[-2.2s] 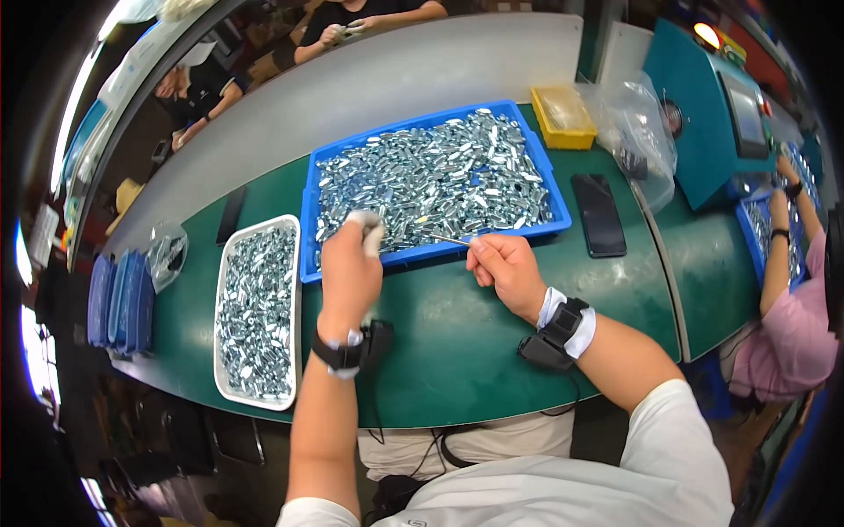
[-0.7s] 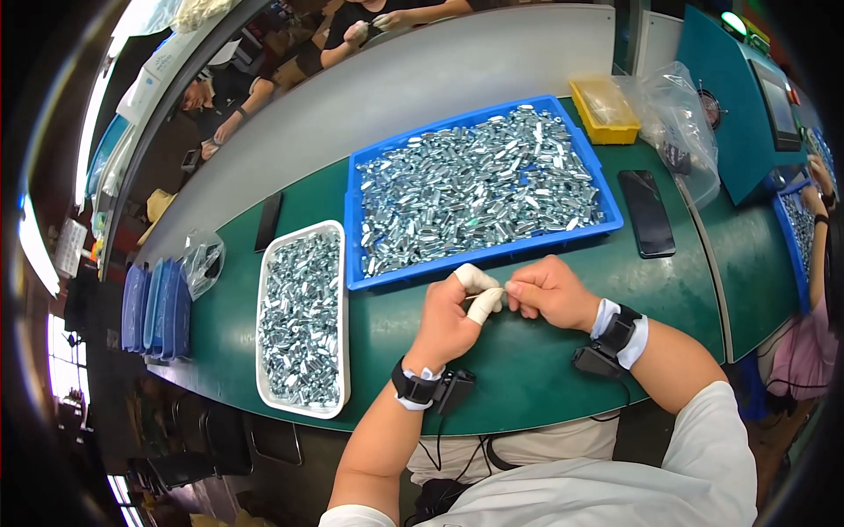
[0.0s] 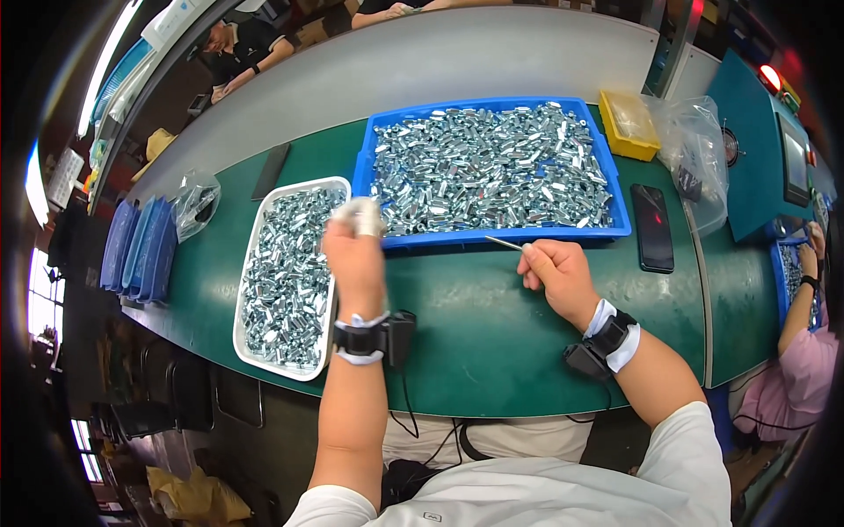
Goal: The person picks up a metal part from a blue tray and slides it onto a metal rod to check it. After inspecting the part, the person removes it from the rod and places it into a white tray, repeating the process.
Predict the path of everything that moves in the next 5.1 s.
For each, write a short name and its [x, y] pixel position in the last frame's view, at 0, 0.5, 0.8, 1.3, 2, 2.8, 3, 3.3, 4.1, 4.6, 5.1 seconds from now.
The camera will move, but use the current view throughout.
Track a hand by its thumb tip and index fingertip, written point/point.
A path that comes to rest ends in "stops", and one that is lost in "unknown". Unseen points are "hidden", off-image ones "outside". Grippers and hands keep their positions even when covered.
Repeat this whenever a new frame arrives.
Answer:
thin metal rod: [508, 244] [502, 247] [507, 241] [497, 260] [497, 272] [509, 243] [508, 244] [508, 245] [501, 271] [511, 260] [518, 239]
small silver metal part: hidden hidden [451, 212] [477, 255] [499, 272] hidden hidden hidden hidden hidden hidden
small silver metal part: hidden hidden hidden hidden hidden hidden hidden [480, 235] [506, 272] hidden hidden
left hand: [372, 211]/[373, 207] [432, 211]/[436, 193] [452, 220]/[455, 208] [480, 256]/[483, 246] [503, 269]/[504, 267] [419, 223]/[413, 204] [424, 219]/[423, 198] [473, 239]/[473, 223] [505, 269]/[498, 274] [496, 257]/[497, 259] [381, 205]/[373, 192]
right hand: [526, 251]/[523, 276] [524, 250]/[519, 276] [528, 244]/[522, 271] [515, 264]/[514, 281] [517, 268]/[522, 298] [530, 244]/[528, 272] [530, 245]/[528, 272] [530, 248]/[528, 275] [519, 263]/[526, 293] [521, 258]/[524, 289] [537, 239]/[532, 268]

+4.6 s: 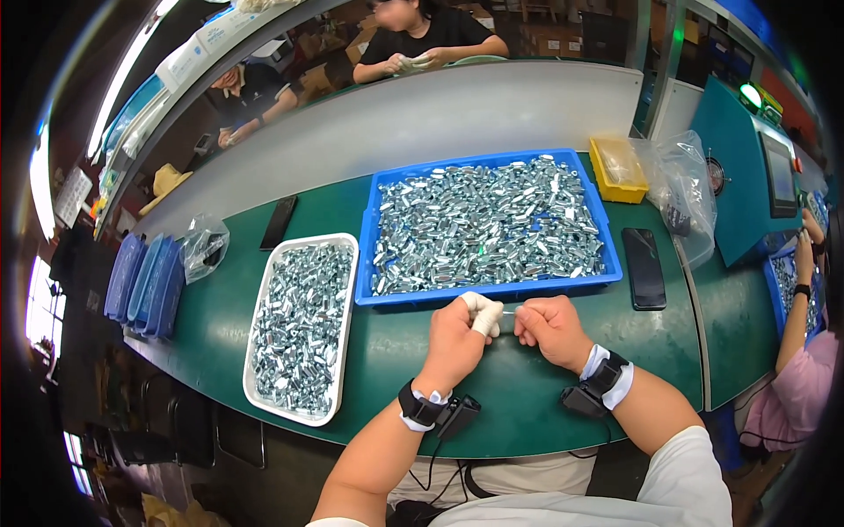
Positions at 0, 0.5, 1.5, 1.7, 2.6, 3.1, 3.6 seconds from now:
thin metal rod: [509, 312] [515, 292] [500, 304] [503, 305] [503, 325] [516, 293] [511, 289]
small silver metal part: hidden hidden [473, 298] [474, 299] [510, 325] hidden hidden
left hand: [495, 310]/[496, 311] [387, 264]/[379, 251] [473, 297]/[471, 286] [473, 298]/[471, 287] [506, 323]/[502, 325] [456, 286]/[457, 287] [432, 263]/[428, 247]
right hand: [519, 310]/[522, 338] [533, 291]/[529, 318] [522, 303]/[521, 327] [522, 306]/[522, 329] [517, 318]/[523, 343] [531, 298]/[529, 324] [530, 289]/[525, 314]

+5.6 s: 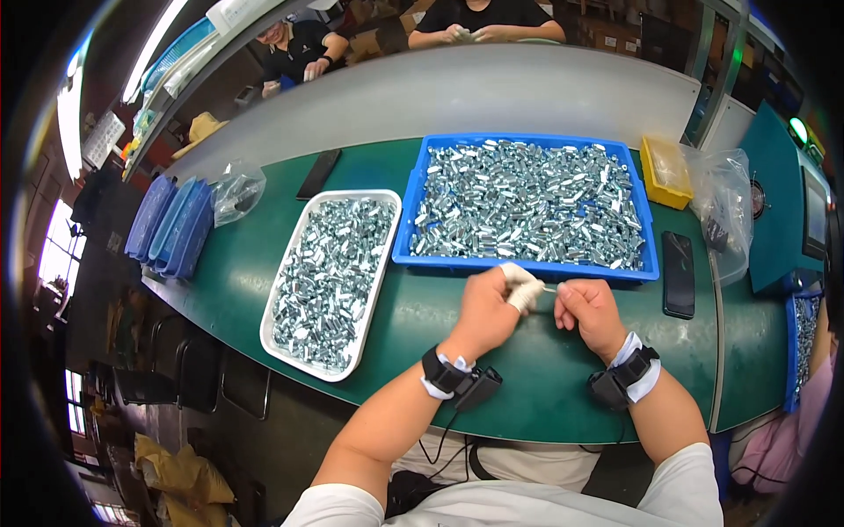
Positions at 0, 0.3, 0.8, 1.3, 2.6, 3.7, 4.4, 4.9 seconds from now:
thin metal rod: [550, 289] [545, 275] [543, 279] [544, 279] [546, 277] [542, 273] [537, 282] [529, 307]
small silver metal part: hidden hidden hidden hidden hidden hidden [510, 272] [534, 309]
left hand: [539, 288]/[535, 287] [378, 236]/[372, 223] [358, 241]/[363, 217] [310, 253]/[311, 235] [301, 329]/[290, 305] [459, 231]/[464, 220] [512, 282]/[521, 273] [533, 307]/[529, 302]
right hand: [561, 291]/[563, 323] [566, 275]/[562, 305] [564, 278]/[560, 308] [565, 278]/[561, 307] [568, 274]/[562, 302] [561, 277]/[553, 302] [557, 284]/[554, 310] [548, 304]/[547, 322]

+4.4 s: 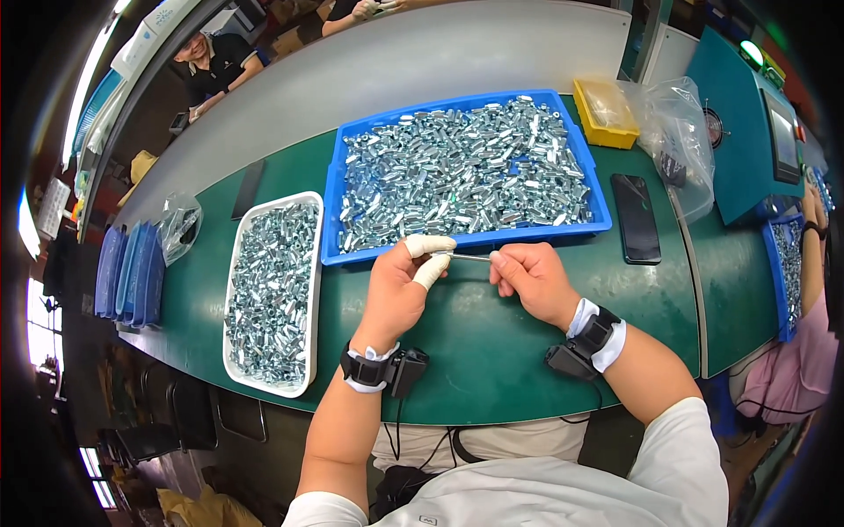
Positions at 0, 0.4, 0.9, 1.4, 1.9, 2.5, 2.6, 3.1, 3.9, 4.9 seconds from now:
thin metal rod: [473, 257] [471, 285] [474, 269] [476, 255] [472, 261] [476, 266] [479, 257] [474, 271] [477, 268] [475, 252]
small silver metal part: [442, 253] [477, 286] [475, 270] hidden hidden hidden hidden hidden hidden hidden
small silver metal part: hidden hidden hidden hidden hidden [456, 265] [445, 254] [458, 260] [480, 270] hidden
left hand: [446, 263]/[454, 252] [475, 284]/[469, 280] [479, 273]/[473, 272] [320, 227]/[314, 218] [370, 217]/[364, 206] [447, 261]/[453, 250] [441, 259]/[447, 248] [460, 266]/[459, 273] [478, 268]/[474, 268] [390, 202]/[390, 193]
right hand: [496, 256]/[499, 283] [490, 279]/[494, 297] [494, 265]/[501, 293] [499, 254]/[499, 280] [493, 258]/[494, 285] [498, 254]/[501, 286] [500, 252]/[503, 285] [490, 271]/[487, 286] [492, 267]/[498, 294] [498, 252]/[493, 278]

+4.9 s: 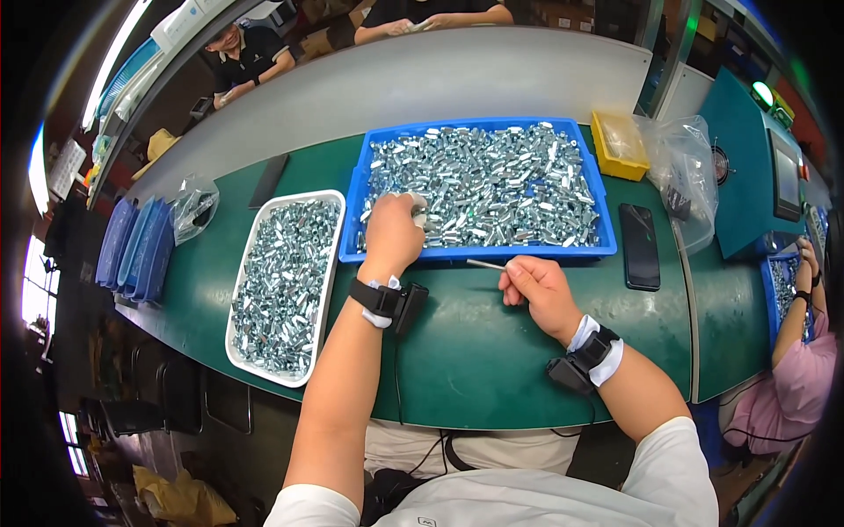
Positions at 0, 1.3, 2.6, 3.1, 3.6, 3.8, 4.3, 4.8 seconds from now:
thin metal rod: [489, 265] [485, 282] [484, 281] [492, 267] [491, 267] [489, 265] [495, 262] [487, 276]
small silver metal part: hidden [469, 281] [492, 282] hidden hidden hidden hidden hidden
small silver metal part: hidden hidden hidden hidden hidden hidden [459, 248] [467, 275]
left hand: [412, 210]/[412, 201] [473, 281]/[473, 278] [484, 281]/[483, 278] [351, 221]/[340, 208] [414, 233]/[416, 218] [410, 230]/[414, 216] [446, 247]/[455, 238] [458, 276]/[471, 267]
right hand: [510, 266]/[503, 290] [504, 281]/[501, 298] [505, 277]/[510, 308] [515, 264]/[512, 294] [514, 265]/[511, 295] [511, 265]/[509, 294] [516, 264]/[511, 291] [509, 272]/[507, 298]

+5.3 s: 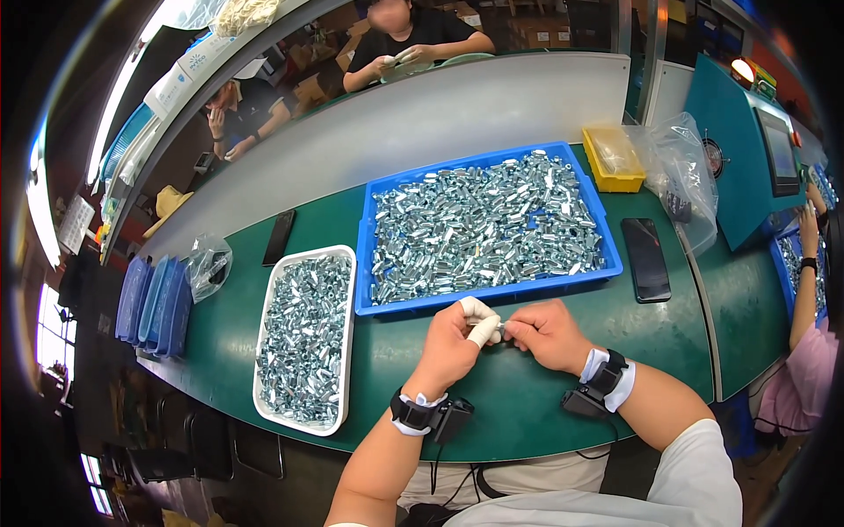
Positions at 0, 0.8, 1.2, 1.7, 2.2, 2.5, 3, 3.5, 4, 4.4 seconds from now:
thin metal rod: [498, 325] [500, 304] [500, 301] [506, 303] [505, 306] [502, 313] [503, 321] [501, 310] [502, 304] [500, 303]
small silver metal part: hidden hidden hidden [480, 299] [473, 308] [487, 314] [508, 321] hidden hidden hidden
left hand: [493, 322]/[493, 322] [358, 276]/[358, 270] [401, 280]/[399, 265] [470, 302]/[473, 289] [473, 314]/[479, 301] [484, 315]/[488, 308] [506, 323]/[501, 321] [484, 306]/[483, 309] [396, 279]/[391, 268] [409, 277]/[405, 270]
right hand: [509, 323]/[511, 338] [521, 302]/[521, 327] [522, 301]/[520, 326] [528, 298]/[526, 328] [526, 297]/[524, 325] [518, 309]/[517, 330] [519, 317]/[524, 343] [519, 307]/[521, 332] [522, 302]/[522, 326] [521, 301]/[519, 325]

